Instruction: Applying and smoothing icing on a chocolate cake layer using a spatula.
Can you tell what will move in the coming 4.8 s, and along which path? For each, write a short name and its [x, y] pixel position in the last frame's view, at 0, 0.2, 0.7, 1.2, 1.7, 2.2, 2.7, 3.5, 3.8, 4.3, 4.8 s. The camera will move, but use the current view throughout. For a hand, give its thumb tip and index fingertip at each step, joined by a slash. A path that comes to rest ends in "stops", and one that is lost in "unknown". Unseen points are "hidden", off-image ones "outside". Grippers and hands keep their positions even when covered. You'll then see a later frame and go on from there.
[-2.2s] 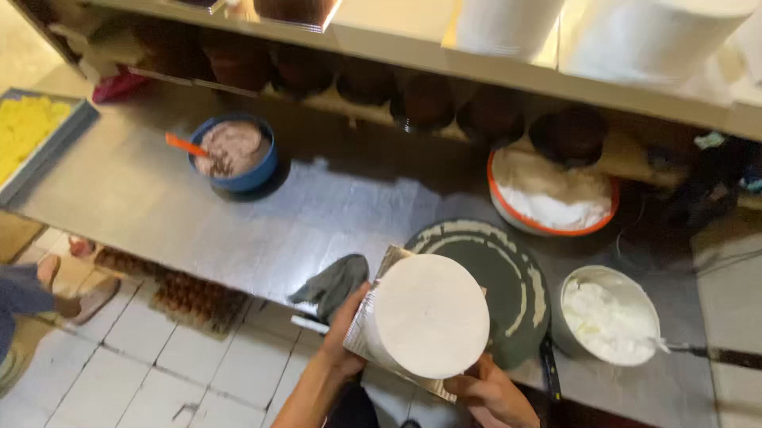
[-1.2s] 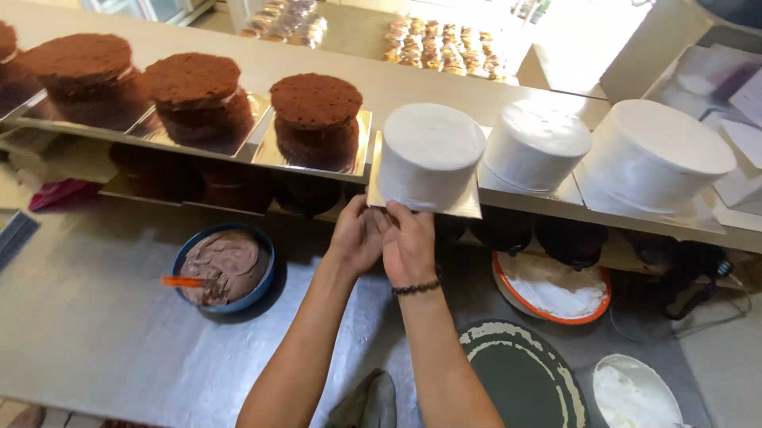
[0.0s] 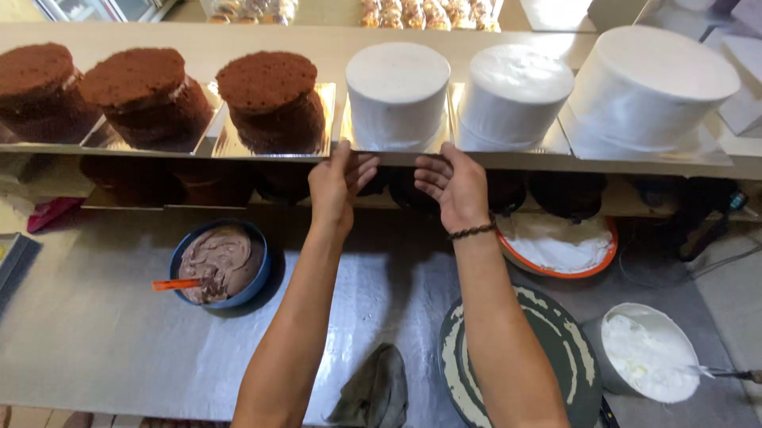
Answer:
white iced cake on square foil board: [396, 99] [397, 100] [424, 211] [503, 351] [541, 346] [538, 350] [531, 345] [518, 336] [509, 332] [507, 317] [499, 318]
worn green cake turntable: [522, 363] [522, 363] [522, 363] [522, 363] [522, 363] [522, 363] [522, 363] [522, 363] [507, 346] [509, 332] [503, 332]
black-handled serrated knife: [607, 413] [607, 413] [607, 413] [607, 413] [607, 413] [607, 413] [607, 413] [607, 413] [610, 383] [640, 410] [633, 380]
left hand: [344, 143]/[359, 149] [339, 142]/[358, 149] [364, 263]/[364, 217] [457, 377]/[452, 343] [478, 328]/[481, 315] [492, 306]/[492, 298] [492, 306]/[490, 301] [482, 313]/[478, 305] [441, 363]/[426, 348] [471, 388]/[457, 379] [453, 377]/[442, 363]
right hand: [449, 147]/[434, 154] [450, 148]/[435, 155] [483, 267]/[468, 232] [540, 402]/[538, 371] [585, 416]/[592, 406] [584, 413]/[591, 407] [583, 408]/[588, 407] [592, 404]/[596, 400] [614, 407]/[628, 391] outside outside/[671, 409]

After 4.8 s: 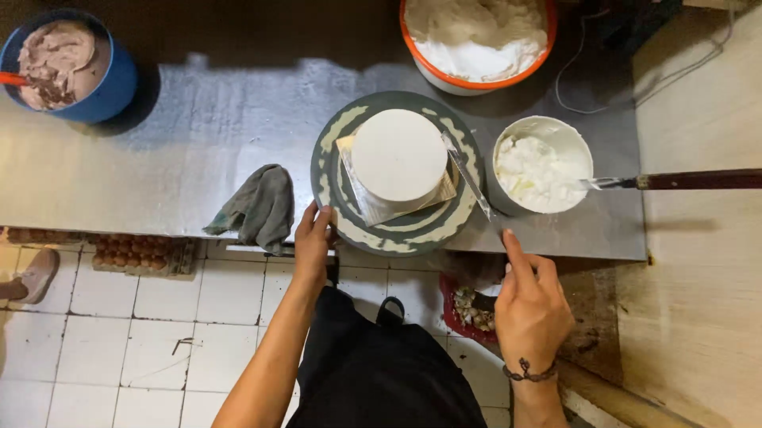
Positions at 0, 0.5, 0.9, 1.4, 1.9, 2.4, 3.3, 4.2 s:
white iced cake on square foil board: [398, 160] [393, 161] [399, 166] [402, 165] [400, 163] [399, 166] [403, 169] [402, 176]
black-handled serrated knife: [486, 204] [460, 207] [453, 217] [444, 218] [439, 218] [436, 215] [437, 219] [571, 221]
left hand: [326, 208]/[325, 198] [352, 241]/[357, 239] [372, 257]/[377, 261] [384, 263]/[390, 266] [382, 268]/[388, 270] [374, 254]/[382, 261] [390, 278]/[398, 279] [366, 270]/[372, 256]
right hand: [516, 271]/[512, 232] [494, 271]/[487, 237] [485, 281]/[477, 245] [477, 279]/[469, 248] [471, 279]/[464, 248] [467, 279]/[461, 247] [464, 282]/[459, 248] [540, 281]/[562, 251]

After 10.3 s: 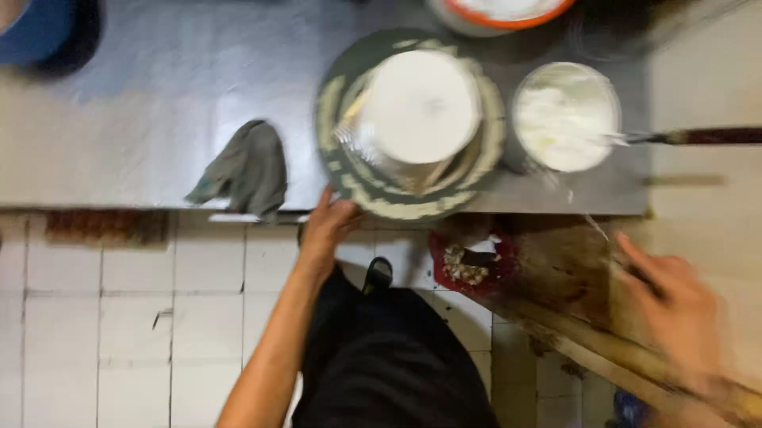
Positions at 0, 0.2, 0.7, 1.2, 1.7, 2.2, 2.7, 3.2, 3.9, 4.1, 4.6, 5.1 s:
white iced cake on square foil board: [419, 113] [492, 138] [525, 149] [525, 149] [525, 149] [381, 114] [391, 124] [388, 122] [388, 122] [388, 122] [388, 122] [396, 133]
worn green cake turntable: [410, 126] [485, 153] [520, 167] [520, 167] [520, 167] [379, 135] [382, 138] [379, 138] [379, 138] [379, 138] [379, 138] [387, 144]
black-handled serrated knife: [595, 228] [582, 199] [583, 259] [560, 189] [543, 239] [505, 271] [482, 158] [457, 151] [560, 246] [496, 240] [523, 259] [482, 163]
left hand: [348, 206]/[336, 183] [344, 211]/[341, 192] [349, 234]/[355, 222] [335, 238]/[337, 225] [329, 235]/[337, 224] [316, 202]/[326, 199] [317, 210]/[322, 197] [319, 215]/[328, 205] [312, 224]/[321, 212] [318, 226]/[325, 216] [323, 222]/[331, 224] [311, 205]/[312, 188]
right hand: [618, 281]/[622, 238] [553, 235]/[585, 202] [575, 319]/[606, 297] [541, 221]/[558, 208] [544, 313]/[556, 271] [503, 306]/[514, 285] [492, 235]/[497, 189] [473, 231]/[472, 181] [549, 285]/[560, 259] [496, 289]/[509, 266] [519, 331]/[537, 287] [489, 248]/[499, 203]

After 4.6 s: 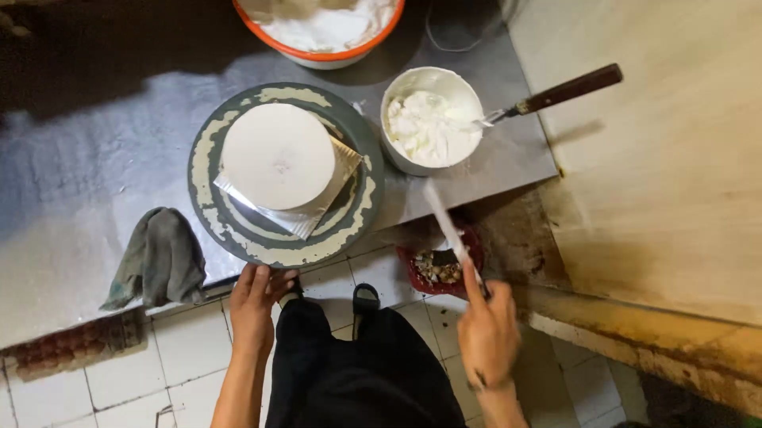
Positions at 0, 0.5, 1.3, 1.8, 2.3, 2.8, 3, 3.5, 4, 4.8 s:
white iced cake on square foil board: [281, 160] [285, 167] [259, 161] [259, 161] [259, 161] [270, 157] [273, 161] [273, 161] [273, 161] [292, 162]
worn green cake turntable: [287, 175] [290, 177] [269, 172] [269, 172] [269, 172] [281, 167] [287, 168] [287, 168] [287, 168] [300, 171]
black-handled serrated knife: [454, 238] [376, 167] [311, 188] [447, 232] [434, 216] [371, 166] [349, 162] [327, 170] [473, 225] [453, 239]
left hand: [262, 267]/[274, 265] [244, 256]/[244, 238] [243, 257]/[249, 241] [245, 267]/[254, 252] [245, 254]/[249, 244] [232, 239]/[227, 223] [233, 243]/[226, 226] [233, 243]/[229, 228] [225, 256]/[235, 241] [238, 242]/[246, 236]
right hand: [473, 305]/[470, 260] [411, 240]/[402, 197] [369, 241]/[349, 200] [453, 269]/[457, 243] [455, 285]/[448, 246] [401, 235]/[396, 198] [382, 230]/[372, 192] [363, 238]/[350, 198] [465, 258]/[468, 235] [466, 306]/[467, 270]

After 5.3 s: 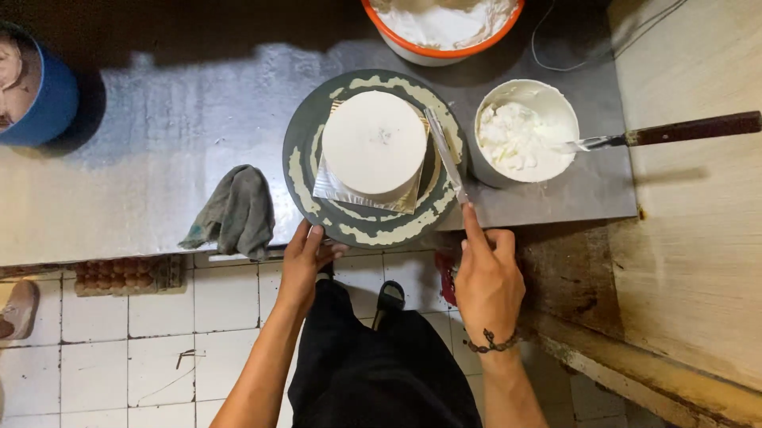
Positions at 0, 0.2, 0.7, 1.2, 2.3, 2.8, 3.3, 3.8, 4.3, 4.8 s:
black-handled serrated knife: [452, 174] [445, 168] [416, 172] [465, 172] [392, 179] [538, 251] [532, 189] [526, 290] [455, 202] [451, 192]
grey cloth: [233, 212] [233, 212] [233, 212] [233, 212] [233, 212] [233, 212] [233, 212] [233, 212] [300, 246] [279, 255]
left hand: [318, 226]/[324, 213] [319, 226]/[323, 211] [319, 227]/[324, 211] [286, 199]/[285, 182] [309, 216]/[296, 194] [294, 243]/[294, 229] [294, 242]/[301, 233] [290, 233]/[281, 220] [322, 262]/[320, 260] [197, 211]/[220, 200]
right hand: [466, 244]/[468, 205] [461, 241]/[462, 201] [441, 246]/[438, 208] [481, 243]/[488, 204] [431, 255]/[427, 215] [528, 283]/[538, 263] [519, 259]/[536, 221] [527, 333]/[527, 310] [451, 217]/[462, 196] [393, 282]/[392, 255]

